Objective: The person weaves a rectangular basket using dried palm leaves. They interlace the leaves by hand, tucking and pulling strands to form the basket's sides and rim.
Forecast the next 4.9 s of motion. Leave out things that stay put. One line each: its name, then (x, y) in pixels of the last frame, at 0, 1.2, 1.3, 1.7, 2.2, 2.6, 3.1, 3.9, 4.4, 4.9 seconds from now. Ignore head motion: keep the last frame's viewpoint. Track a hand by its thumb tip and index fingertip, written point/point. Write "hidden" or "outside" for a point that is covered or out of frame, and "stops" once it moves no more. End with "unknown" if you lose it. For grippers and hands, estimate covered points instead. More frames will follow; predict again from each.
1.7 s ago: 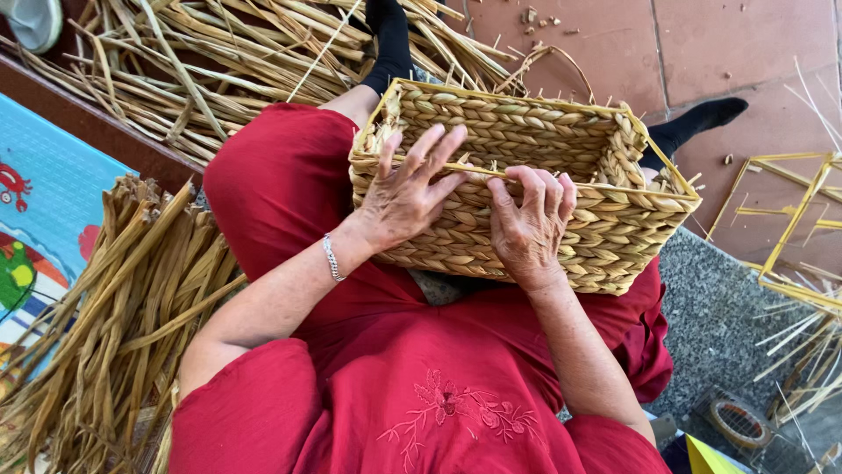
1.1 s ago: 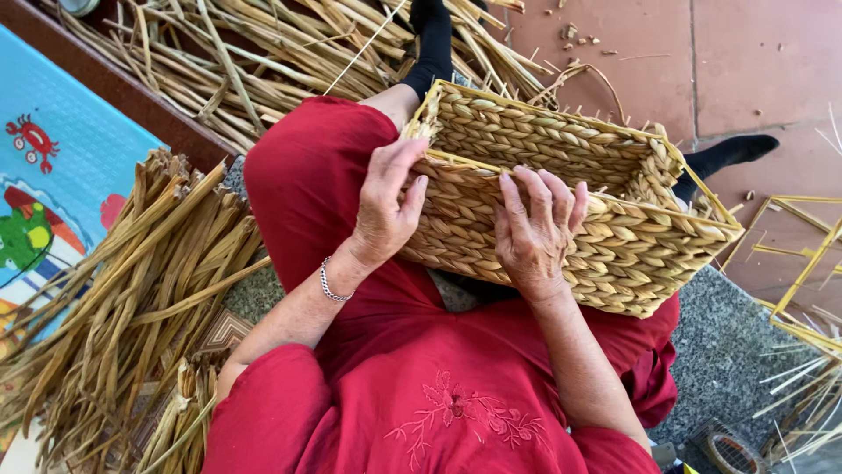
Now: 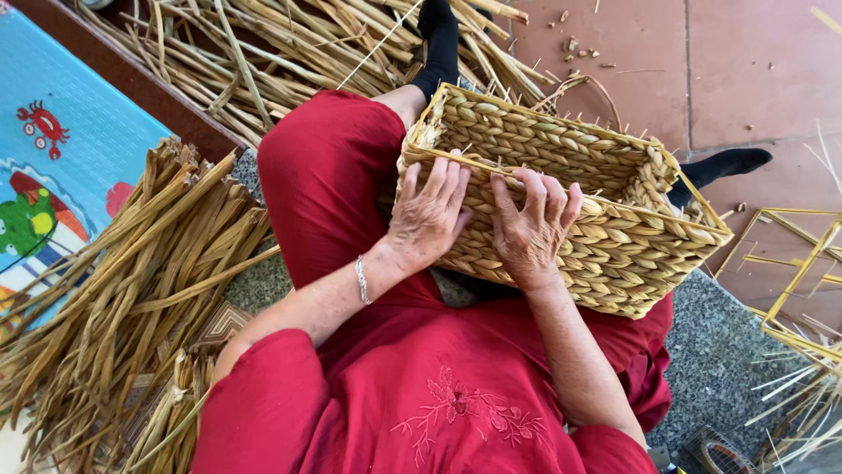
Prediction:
left hand: (468, 213)/(465, 165) (450, 191)/(452, 174) (438, 162)/(438, 143) (466, 152)/(461, 147) (465, 153)/(462, 153) (459, 154)/(457, 148) (461, 155)/(463, 153) (467, 173)/(462, 165) (471, 168)/(469, 163) (463, 157)/(468, 144)
right hand: (500, 204)/(495, 178) (521, 162)/(518, 165) (524, 158)/(519, 160) (513, 163)/(520, 166) (510, 165)/(511, 148) (504, 172)/(503, 169) (514, 175)/(505, 169) (501, 186)/(504, 180) (493, 173)/(501, 173) (627, 177)/(654, 153)

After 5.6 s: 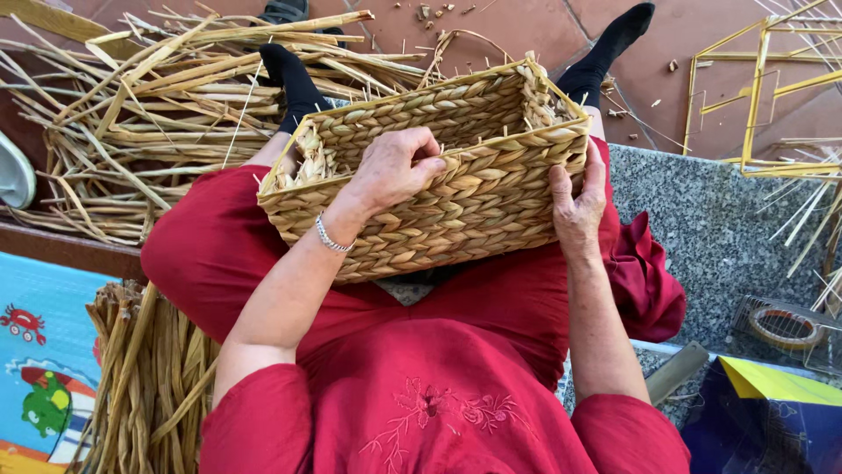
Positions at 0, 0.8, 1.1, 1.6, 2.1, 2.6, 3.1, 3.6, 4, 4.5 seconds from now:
rectangular woven basket: (428, 174) (434, 164) (437, 167) (437, 164) (468, 199) (414, 229) (379, 286) (383, 264) (386, 249) (392, 250)
left hand: (441, 166)/(432, 160) (465, 148)/(460, 143) (469, 146)/(473, 131) (433, 131)/(427, 134) (334, 157)/(340, 155) (280, 182)/(282, 155) (460, 289)/(498, 253) (448, 292)/(466, 248) (435, 296)/(455, 265) (281, 277)/(271, 273)
right hand: (557, 167)/(587, 138) (555, 173)/(578, 140) (551, 172)/(575, 142) (551, 235)/(572, 192) (591, 216)/(612, 179) (516, 293)/(549, 261) (501, 281)/(504, 266) (504, 271)/(483, 262) (512, 268)/(483, 249) (484, 276)/(467, 274)

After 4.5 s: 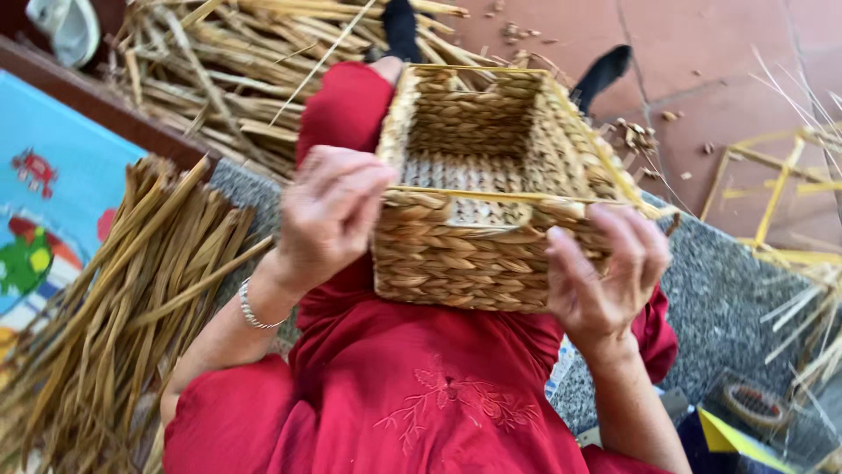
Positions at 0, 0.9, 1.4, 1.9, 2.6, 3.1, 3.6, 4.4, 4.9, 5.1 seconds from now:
rectangular woven basket: (493, 188) (479, 194) (473, 189) (473, 194) (478, 195) (479, 191) (474, 186) (497, 183) (501, 186) (494, 187)
left hand: (384, 184)/(387, 171) (398, 244)/(413, 214) (396, 228)/(390, 202) (416, 222)/(418, 206) (424, 220)/(435, 203) (421, 204)/(436, 199) (434, 197)/(426, 194) (434, 239)/(458, 210) (439, 227)/(450, 180) (441, 235)/(446, 202)
right hand: (554, 243)/(552, 229) (439, 245)/(428, 224) (445, 245)/(432, 226) (445, 242)/(430, 221) (445, 240)/(435, 218) (447, 244)/(433, 219) (469, 243)/(462, 223) (486, 249)/(466, 223) (480, 242)/(464, 215) (481, 241)/(475, 212)

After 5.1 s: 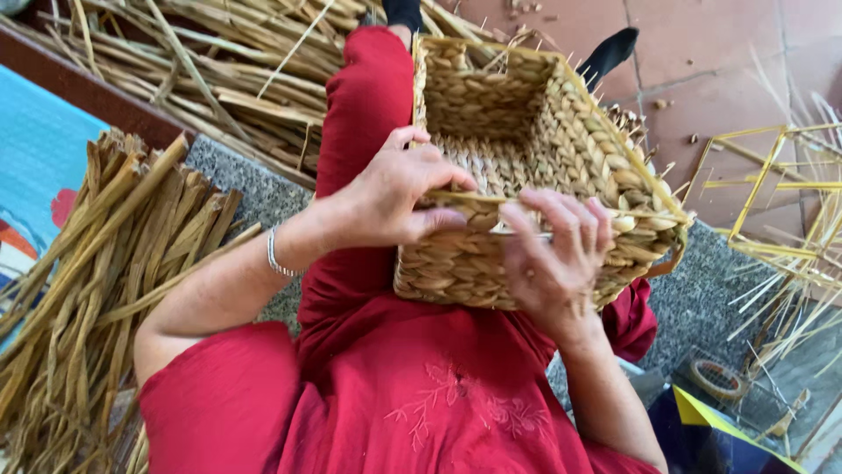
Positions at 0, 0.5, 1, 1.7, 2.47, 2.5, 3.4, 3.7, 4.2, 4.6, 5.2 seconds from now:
rectangular woven basket: (524, 178) (522, 176) (527, 181) (489, 173) (528, 127) (532, 129) (511, 167) (506, 148) (510, 137) (521, 139) (516, 135)
left hand: (461, 226)/(469, 191) (440, 212)/(469, 169) (425, 190)/(470, 146) (504, 192)/(528, 144) (569, 46)/(557, 52) (570, 43)/(561, 47) (377, 61)/(381, 76) (364, 66)/(372, 65) (492, 87)/(516, 80) (620, 149)/(658, 129) (570, 174)/(606, 147)
right hand: (504, 233)/(505, 204) (523, 230)/(542, 202) (648, 262)/(680, 250) (584, 259)/(588, 248) (581, 186)/(577, 180) (580, 176)/(576, 170) (620, 190)/(645, 187) (601, 191)/(636, 186) (629, 172)/(667, 144) (626, 179)/(654, 154) (628, 178)/(640, 161)

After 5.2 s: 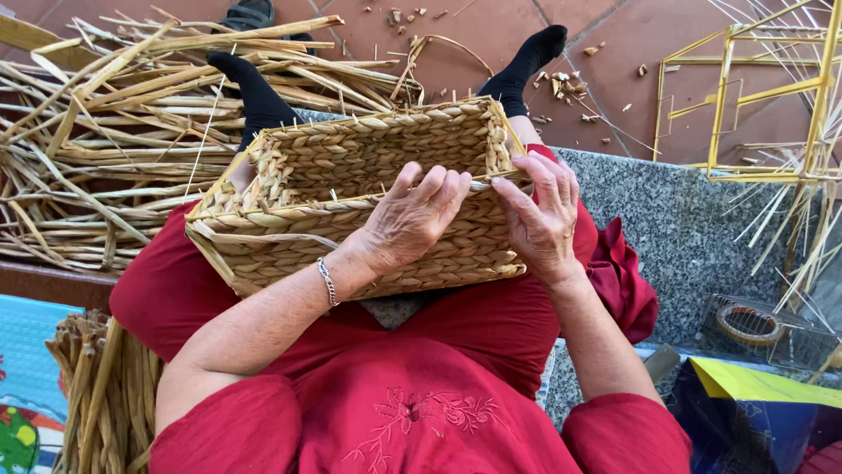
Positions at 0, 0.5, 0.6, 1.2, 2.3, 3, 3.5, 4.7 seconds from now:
rectangular woven basket: (368, 201) (368, 209) (368, 210) (364, 202) (365, 201) (378, 206) (379, 208) (385, 210)
left hand: (443, 212)/(463, 175) (437, 204)/(462, 180) (448, 200)/(464, 179) (416, 194)/(425, 170) (385, 221)/(386, 193) (359, 202)/(360, 173) (347, 222)/(353, 190) (337, 217)/(349, 189)
right hand: (501, 194)/(497, 180) (504, 193)/(496, 177) (506, 193)/(497, 173) (470, 197)/(459, 173) (470, 199)/(454, 179) (444, 206)/(419, 177) (435, 215)/(416, 192) (432, 210)/(413, 195)

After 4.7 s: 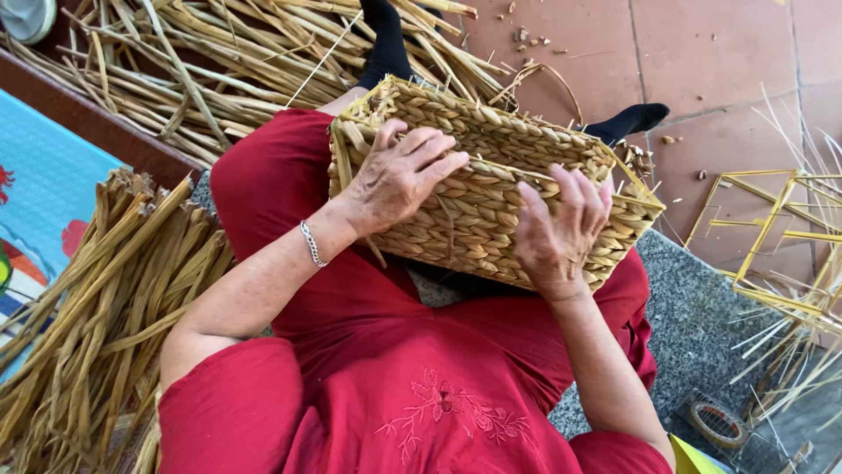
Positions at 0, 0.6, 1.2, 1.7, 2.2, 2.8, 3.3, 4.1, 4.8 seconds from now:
rectangular woven basket: (484, 187) (485, 187) (497, 178) (496, 181) (495, 185) (492, 183) (498, 190) (503, 195) (522, 184)
left hand: (433, 176)/(461, 154) (427, 189)/(452, 157) (401, 165)/(399, 148) (398, 152)/(400, 123) (399, 193)/(400, 143) (388, 177)/(394, 141) (378, 173)/(378, 144) (392, 132)/(397, 117) (420, 106)/(405, 112)
right hand: (525, 204)/(524, 182) (478, 199)/(467, 165) (481, 189)/(470, 163) (447, 187)/(431, 150) (444, 187)/(430, 153) (435, 183)/(415, 149) (449, 190)/(431, 163) (639, 251)/(637, 233) (676, 190)/(664, 184)

